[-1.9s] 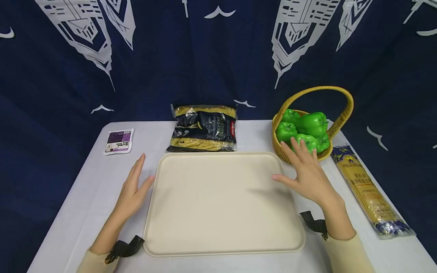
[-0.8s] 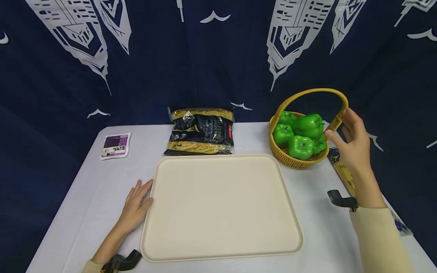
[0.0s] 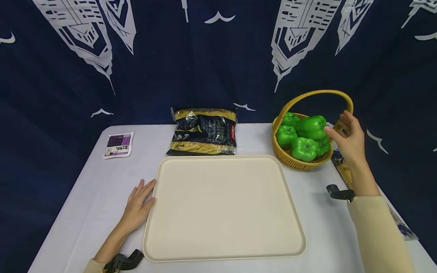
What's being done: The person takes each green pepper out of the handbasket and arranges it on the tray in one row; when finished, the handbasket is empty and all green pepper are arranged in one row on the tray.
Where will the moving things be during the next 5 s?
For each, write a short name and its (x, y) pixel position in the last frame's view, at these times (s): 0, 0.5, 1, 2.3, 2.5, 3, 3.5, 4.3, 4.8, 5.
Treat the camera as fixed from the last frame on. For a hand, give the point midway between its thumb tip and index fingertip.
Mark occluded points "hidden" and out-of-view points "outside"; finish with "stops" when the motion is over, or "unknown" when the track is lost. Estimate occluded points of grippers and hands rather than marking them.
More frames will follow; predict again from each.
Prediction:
green bell pepper: (312, 127) (312, 127) (313, 127) (322, 123) (321, 128) (274, 141) (211, 160) (165, 185) (160, 186) (158, 187)
right hand: (342, 118) (334, 121) (328, 123) (333, 120) (329, 124) (281, 138) (215, 158) (168, 183) (163, 185) (164, 185)

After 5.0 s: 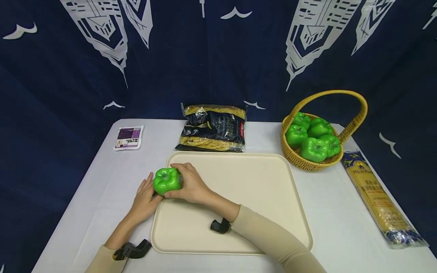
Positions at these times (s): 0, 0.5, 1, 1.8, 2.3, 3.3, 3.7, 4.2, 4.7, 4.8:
right hand: (173, 179) (173, 181) (174, 180) (222, 176) (290, 149) (347, 139) (339, 142) (330, 143) (326, 145) (325, 146)

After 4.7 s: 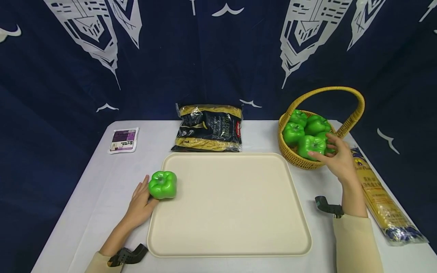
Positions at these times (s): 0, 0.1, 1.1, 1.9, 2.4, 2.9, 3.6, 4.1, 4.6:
green bell pepper: (312, 147) (312, 147) (312, 147) (319, 140) (290, 146) (230, 164) (196, 180) (189, 182) (189, 184)
right hand: (323, 142) (322, 143) (320, 146) (328, 138) (297, 143) (235, 162) (200, 179) (194, 180) (195, 182)

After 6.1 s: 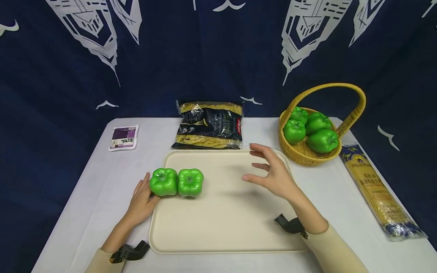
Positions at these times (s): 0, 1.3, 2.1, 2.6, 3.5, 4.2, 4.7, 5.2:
green bell pepper: (324, 141) (324, 141) (324, 141) (324, 141) (323, 142) (327, 141) (334, 138) (307, 146)
right hand: (252, 161) (354, 131) (344, 134) (339, 135) (336, 139) (339, 137) (343, 134) (315, 142)

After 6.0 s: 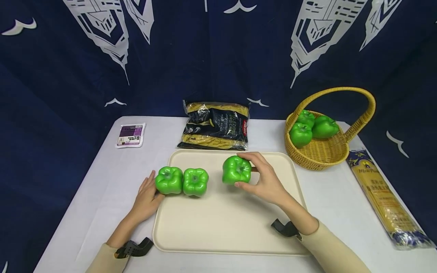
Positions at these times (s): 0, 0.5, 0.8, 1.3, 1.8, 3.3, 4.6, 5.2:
green bell pepper: (236, 171) (225, 180) (223, 181) stops
right hand: (242, 169) (228, 178) (226, 179) (226, 179) (227, 179) (310, 139) (322, 126) (314, 129)

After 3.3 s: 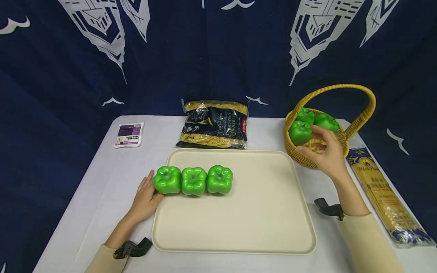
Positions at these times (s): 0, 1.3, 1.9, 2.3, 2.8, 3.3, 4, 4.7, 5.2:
green bell pepper: (300, 132) (300, 132) (300, 132) (300, 133) (300, 133) (301, 133) (303, 133) (323, 134) (296, 150)
right hand: (309, 138) (322, 125) (314, 127) (313, 128) (311, 128) (310, 129) (313, 129) (333, 131) (306, 149)

